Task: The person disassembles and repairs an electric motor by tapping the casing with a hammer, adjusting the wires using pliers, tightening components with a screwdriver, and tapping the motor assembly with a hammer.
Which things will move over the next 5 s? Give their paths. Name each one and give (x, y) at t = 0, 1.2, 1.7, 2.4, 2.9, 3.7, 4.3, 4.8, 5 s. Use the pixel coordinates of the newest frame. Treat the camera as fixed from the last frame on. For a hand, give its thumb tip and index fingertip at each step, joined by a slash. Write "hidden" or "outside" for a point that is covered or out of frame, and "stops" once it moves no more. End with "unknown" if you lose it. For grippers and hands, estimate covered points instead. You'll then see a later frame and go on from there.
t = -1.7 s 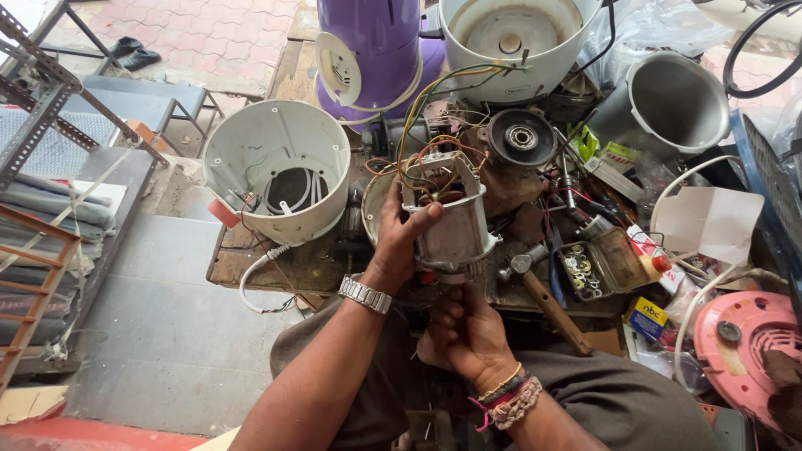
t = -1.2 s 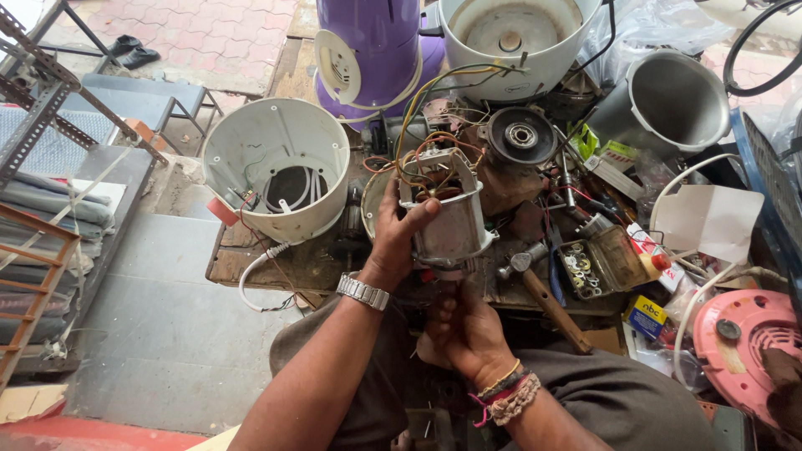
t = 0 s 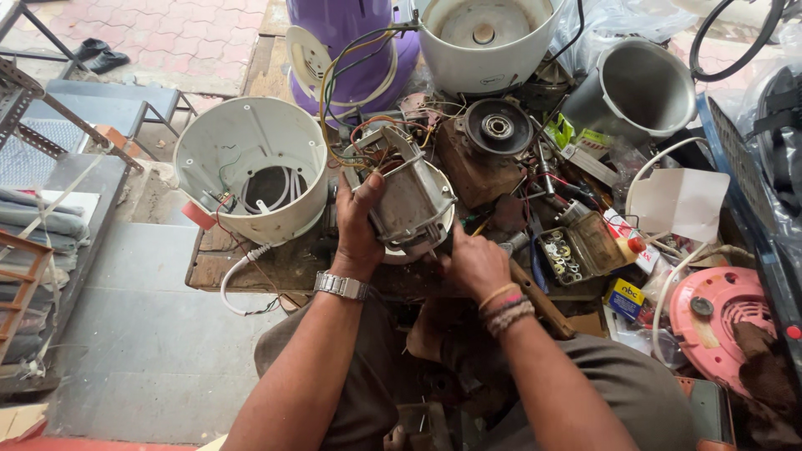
electric motor with coloured wires: (403, 198) (425, 174) (431, 200) (429, 195) stops
small hinged plastic box of washers: (579, 251) (579, 251) (579, 251) (579, 251) (570, 250) (551, 235) (670, 192) (681, 194) (692, 218)
left hand: (373, 180)/(372, 155) (450, 204)/(387, 122) (453, 240)/(389, 140) (446, 237)/(384, 148) (447, 234)/(379, 149) (450, 238)/(379, 149) (448, 235)/(377, 148) (440, 236)/(378, 146) (440, 237)/(378, 147)
right hand: (442, 256)/(458, 226) (445, 273)/(450, 258) (459, 275)/(461, 263) (676, 267)/(696, 262) (596, 268)/(612, 252) (538, 250)/(561, 239) (662, 206)/(687, 193) (667, 201)/(684, 190) (584, 226)/(594, 226)

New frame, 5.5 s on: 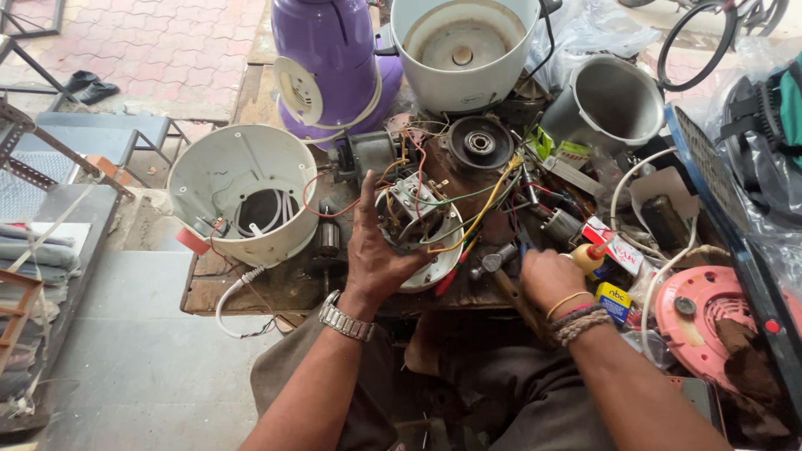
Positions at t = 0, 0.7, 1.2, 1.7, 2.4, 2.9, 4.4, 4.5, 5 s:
blue-handled long-nose pliers: (526, 244) (548, 248) (541, 170) (440, 151) (489, 157) (441, 219) (430, 205) (434, 202) (426, 210)
left hand: (431, 254)/(365, 171) (416, 240)/(373, 171) (403, 214)/(392, 194) (450, 246)/(446, 218) (429, 225)/(409, 182) (440, 221)/(408, 178) (437, 231)/(410, 179) (438, 230)/(411, 178) (443, 224)/(408, 175)
right hand: (529, 265)/(535, 263) (553, 257)/(581, 257) (521, 235)/(543, 230) (459, 214)/(460, 207) (486, 185)/(481, 171) (490, 276)/(480, 238) (497, 254)/(494, 229) (500, 257)/(495, 229) (478, 281)/(474, 238)

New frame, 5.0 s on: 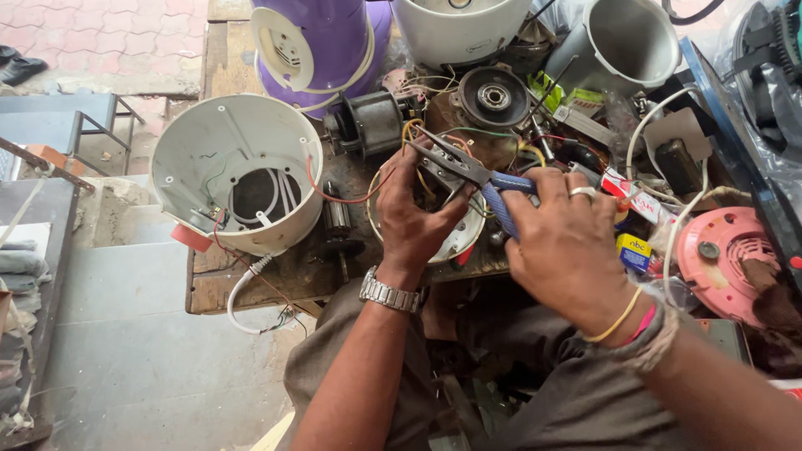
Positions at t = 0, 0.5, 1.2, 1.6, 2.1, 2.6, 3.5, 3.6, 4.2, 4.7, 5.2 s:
blue-handled long-nose pliers: (481, 177) (480, 172) (571, 90) (587, 243) hidden hidden (540, 222) stops
green-handled screwdriver: hidden hidden hidden (496, 202) hidden hidden (513, 162) (532, 136) (562, 44) (475, 95) (471, 101)
left hand: (467, 189)/(426, 139) (464, 194)/(429, 135) (458, 201)/(440, 141) (464, 190)/(437, 138) (464, 189)/(446, 144) (462, 190)/(445, 147) (447, 171)/(446, 150) (449, 171)/(445, 152) stops
right hand: (511, 245)/(505, 201) (517, 221)/(517, 197) (572, 166)/(561, 134) (571, 272)/(587, 273) (498, 211)/(483, 202) (485, 201)/(468, 191) (524, 170)/(516, 156) (545, 149)/(540, 125) (576, 61)/(579, 30) (477, 118)/(484, 59) (477, 126)/(478, 63)

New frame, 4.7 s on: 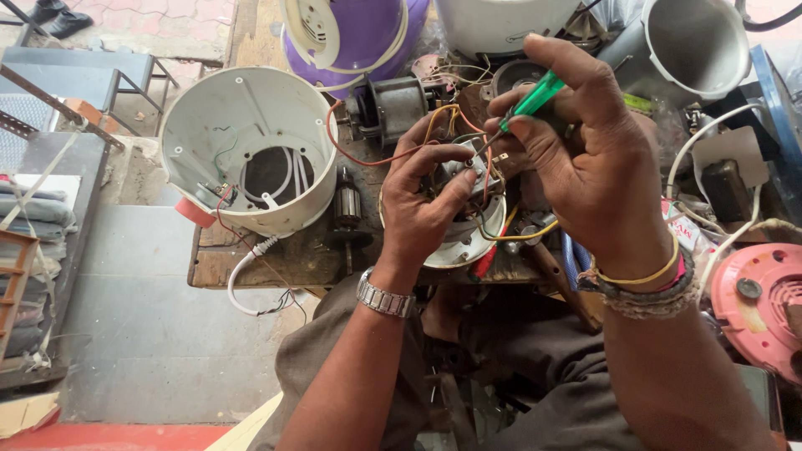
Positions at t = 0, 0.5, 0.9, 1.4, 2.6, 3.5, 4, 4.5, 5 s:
green-handled screwdriver: (526, 105) (519, 114) (517, 118) (513, 119) (510, 122) (510, 121) stops
right hand: (516, 119)/(535, 52) (515, 129)/(526, 56) (514, 132)/(525, 66) (497, 137)/(509, 68) (485, 131)/(513, 65) (483, 127)/(509, 73) (485, 125)/(515, 63) (490, 122)/(504, 67) (485, 121)/(507, 74)

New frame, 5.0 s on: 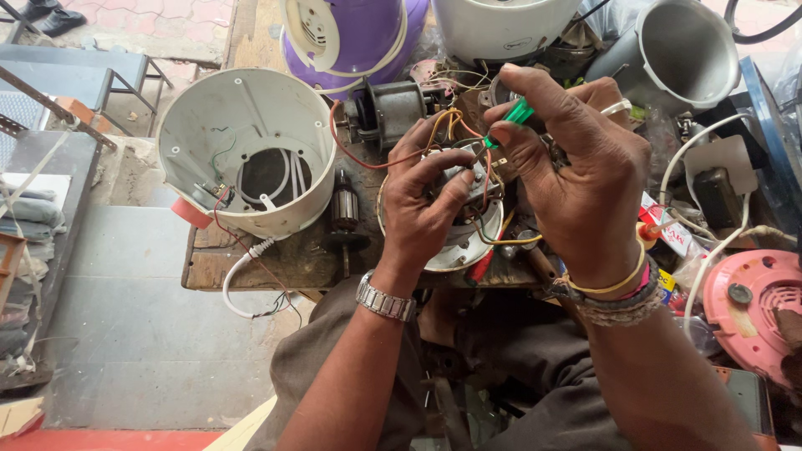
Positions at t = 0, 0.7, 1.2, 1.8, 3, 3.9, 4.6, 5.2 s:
blue-handled long-nose pliers: (577, 264) (577, 264) (577, 264) (600, 268) (525, 206) (530, 188) (537, 169) (545, 184)
green-handled screwdriver: (511, 120) (684, 166) (551, 185) stops
left hand: (469, 178)/(469, 157) (476, 185)/(459, 141) (482, 195)/(457, 141) (481, 203)/(456, 144) (482, 202)/(449, 135) (484, 197)/(447, 127) (489, 198)/(462, 139) (487, 196)/(450, 126)
right hand: (488, 124)/(511, 77) (689, 166)/(711, 160) (590, 233)/(604, 234) (591, 260)/(606, 269) (561, 203)/(535, 169) (568, 197)/(541, 168) (559, 175)/(535, 153) (554, 214)/(541, 181)

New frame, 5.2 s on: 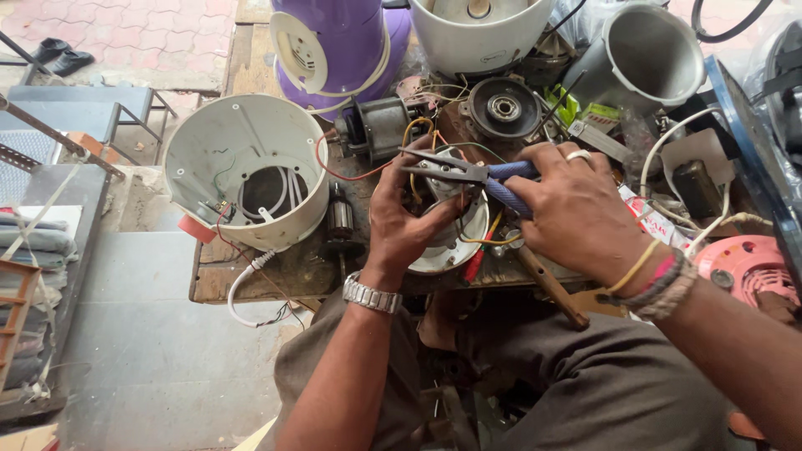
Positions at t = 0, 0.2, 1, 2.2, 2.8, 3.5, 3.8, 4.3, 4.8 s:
electric motor with coloured wires: (441, 190) (440, 197) (440, 197) (425, 154) (455, 212) (457, 219) (458, 222) (456, 216) (407, 171)
blue-handled long-nose pliers: (480, 174) (616, 160) (554, 225) (549, 249) stops
left hand: (462, 201)/(426, 139) (436, 214)/(367, 131) (409, 222)/(339, 169) (430, 168)/(387, 119) (453, 216)/(428, 172) (447, 220)/(428, 178) (451, 223)/(427, 179) (448, 221)/(427, 177) (442, 193)/(368, 141)
right hand: (527, 215)/(514, 185) (578, 205)/(590, 163) (525, 255)/(549, 247) (499, 252)/(502, 230) (494, 266)/(509, 218) (479, 270)/(509, 222) (464, 276)/(516, 225) (464, 273)/(517, 220) (523, 245)/(582, 199)

